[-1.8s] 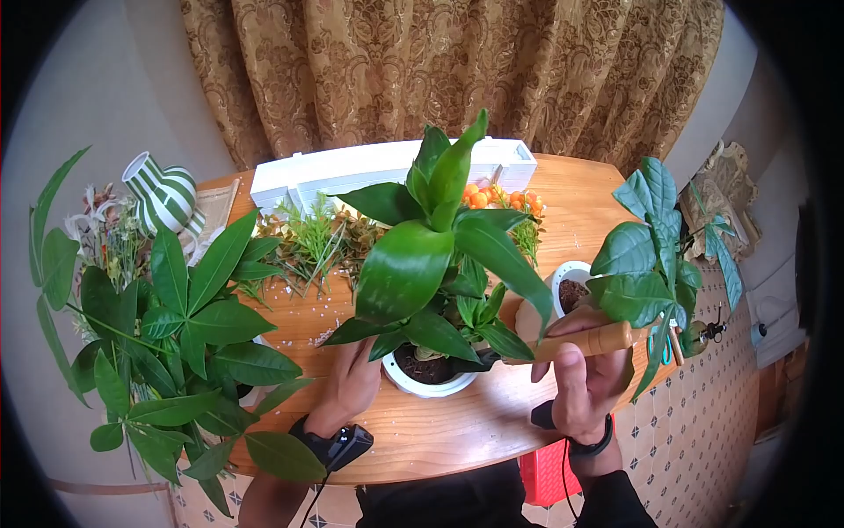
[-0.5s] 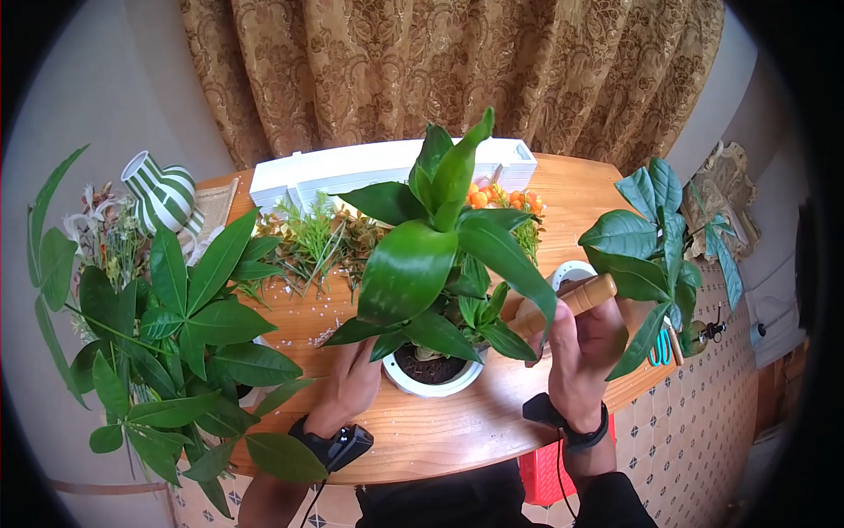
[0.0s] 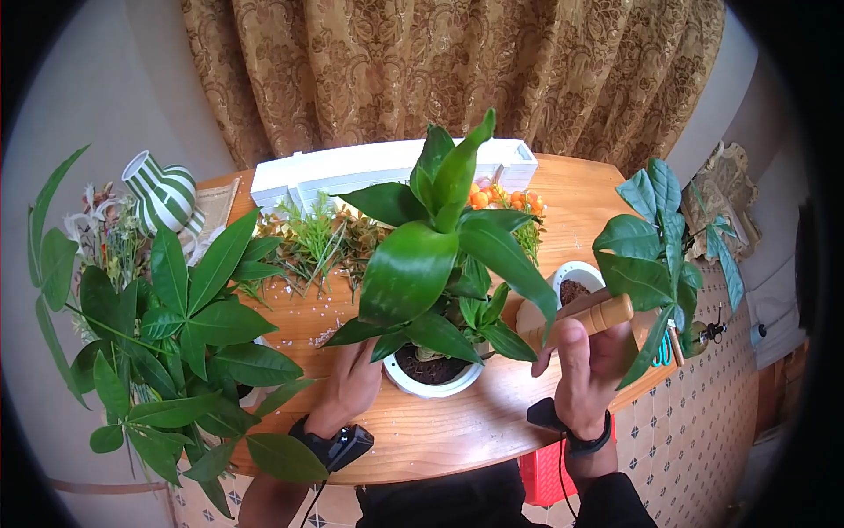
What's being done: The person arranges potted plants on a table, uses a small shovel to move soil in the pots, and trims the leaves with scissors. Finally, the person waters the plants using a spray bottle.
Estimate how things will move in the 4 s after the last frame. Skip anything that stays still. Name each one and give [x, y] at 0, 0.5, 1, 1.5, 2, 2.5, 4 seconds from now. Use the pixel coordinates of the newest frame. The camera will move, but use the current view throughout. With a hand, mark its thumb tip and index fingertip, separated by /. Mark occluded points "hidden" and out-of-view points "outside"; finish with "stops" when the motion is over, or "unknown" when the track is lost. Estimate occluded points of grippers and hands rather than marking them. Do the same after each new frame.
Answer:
broad-leaf dracaena plant in white pot: [434, 297] [433, 298] [431, 306] [430, 309] [436, 312] [431, 315] [438, 314]
small shovel with wooden handle: [564, 326] [547, 353] [566, 375] [551, 374] [536, 381] [543, 374] [541, 367]
left hand: [384, 327]/[399, 314] [384, 327]/[399, 315] [393, 329]/[398, 306] [390, 336]/[397, 311] [386, 344]/[392, 322] [419, 397]/[416, 328] [442, 415]/[437, 352]
right hand: [560, 320]/[563, 316] [551, 356]/[564, 333] [594, 385]/[602, 351] [578, 387]/[587, 354] [542, 391]/[562, 360] [548, 384]/[568, 352] [529, 375]/[555, 348]

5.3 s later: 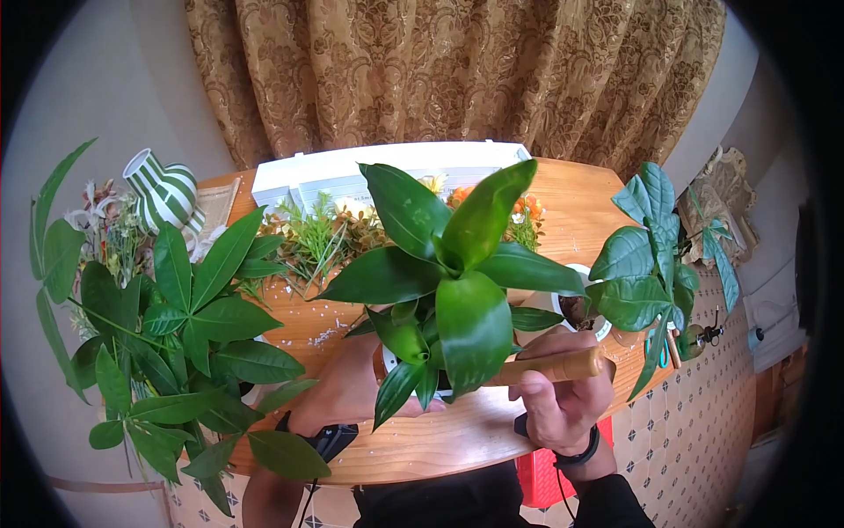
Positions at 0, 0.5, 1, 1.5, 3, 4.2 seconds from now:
broad-leaf dracaena plant in white pot: [439, 315] [439, 315] [444, 316] [453, 320] [461, 325] [466, 326]
small shovel with wooden handle: [522, 371] [530, 365] [547, 368] [556, 377] [542, 378] [540, 372]
left hand: [441, 410]/[437, 353] [439, 408]/[432, 348] [444, 403]/[449, 346] [443, 411]/[430, 333] [444, 411]/[453, 339] [445, 404]/[437, 328]
right hand: [504, 384]/[531, 355] [511, 374]/[540, 347] [543, 376]/[567, 346] [559, 384]/[576, 354] [547, 385]/[571, 363] [538, 382]/[552, 362]

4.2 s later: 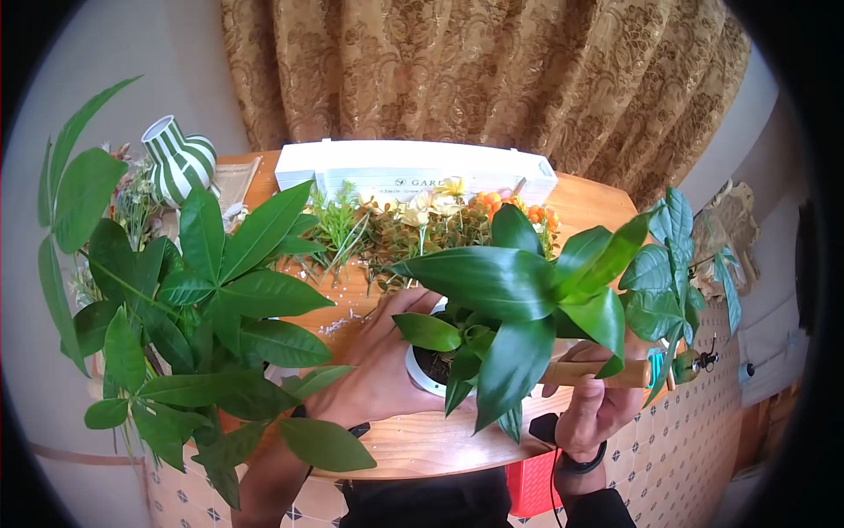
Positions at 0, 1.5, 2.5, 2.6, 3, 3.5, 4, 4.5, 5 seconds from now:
small shovel with wooden handle: [562, 374] [570, 359] stops
left hand: [463, 401]/[462, 325] [458, 406]/[454, 307] [459, 404]/[460, 316] [460, 405]/[461, 313] [461, 406]/[458, 314] [459, 406]/[459, 322] stops
right hand: [560, 382]/[573, 364] [562, 367]/[573, 346] [558, 370]/[572, 350] [562, 369]/[576, 349] [561, 371]/[577, 347] [558, 372]/[574, 350] [549, 369]/[569, 347] [551, 369]/[567, 350] [564, 376]/[568, 353]

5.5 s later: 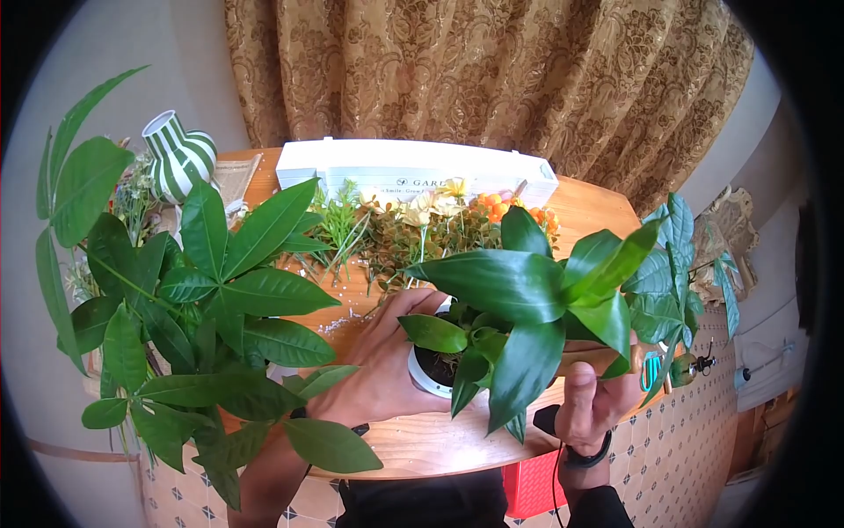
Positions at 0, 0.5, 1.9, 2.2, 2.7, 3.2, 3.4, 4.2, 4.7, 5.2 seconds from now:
small shovel with wooden handle: [572, 362] [562, 386] [557, 394] [557, 397] [558, 394] [558, 394] [557, 395] [565, 387] [567, 380] [568, 380]
right hand: [557, 369]/[580, 345] [548, 397]/[573, 370] [498, 408]/[547, 375] [512, 412]/[560, 376] [521, 407]/[561, 376] [511, 407]/[554, 370] [512, 409]/[554, 370] [532, 395]/[566, 374] [540, 388]/[563, 374] [542, 387]/[560, 372]

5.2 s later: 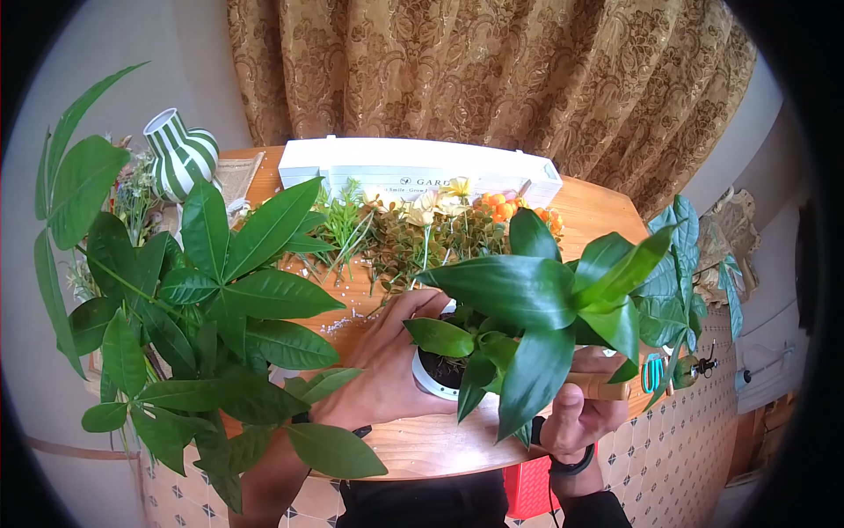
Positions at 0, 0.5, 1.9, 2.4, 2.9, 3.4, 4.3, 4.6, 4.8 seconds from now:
right hand: [547, 390]/[565, 375] [567, 391]/[579, 371] [571, 396]/[585, 369] [562, 387]/[578, 366] [571, 390]/[571, 366] [579, 396]/[580, 368] [545, 391]/[566, 377] [537, 395]/[565, 379] [535, 397]/[564, 380]

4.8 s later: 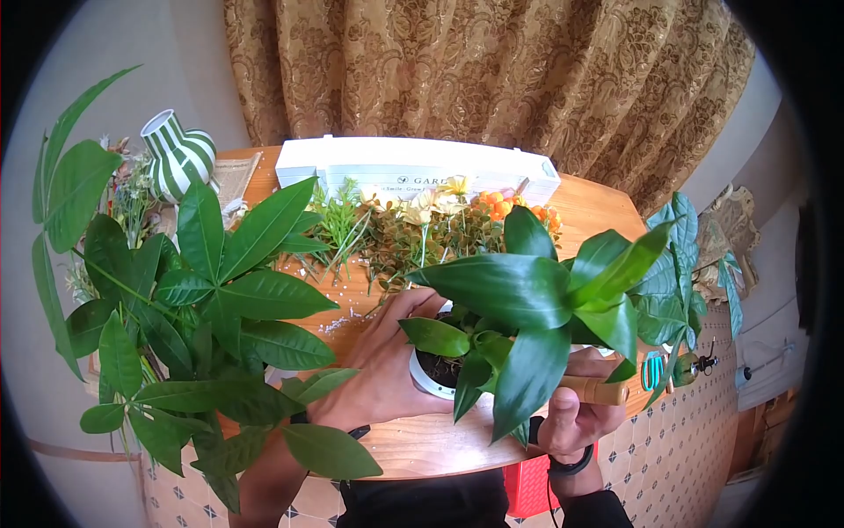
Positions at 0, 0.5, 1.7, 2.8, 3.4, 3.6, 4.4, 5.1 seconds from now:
left hand: [463, 407]/[463, 315] [462, 408]/[464, 324] [463, 408]/[466, 332] [465, 410]/[463, 333] [465, 408]/[461, 328] [468, 411]/[461, 331] stops
right hand: [533, 396]/[562, 379] [555, 396]/[577, 372] [560, 390]/[570, 366] [542, 391]/[564, 371] [528, 404]/[569, 376] [535, 404]/[573, 379] [526, 404]/[564, 376] [544, 399]/[572, 374]

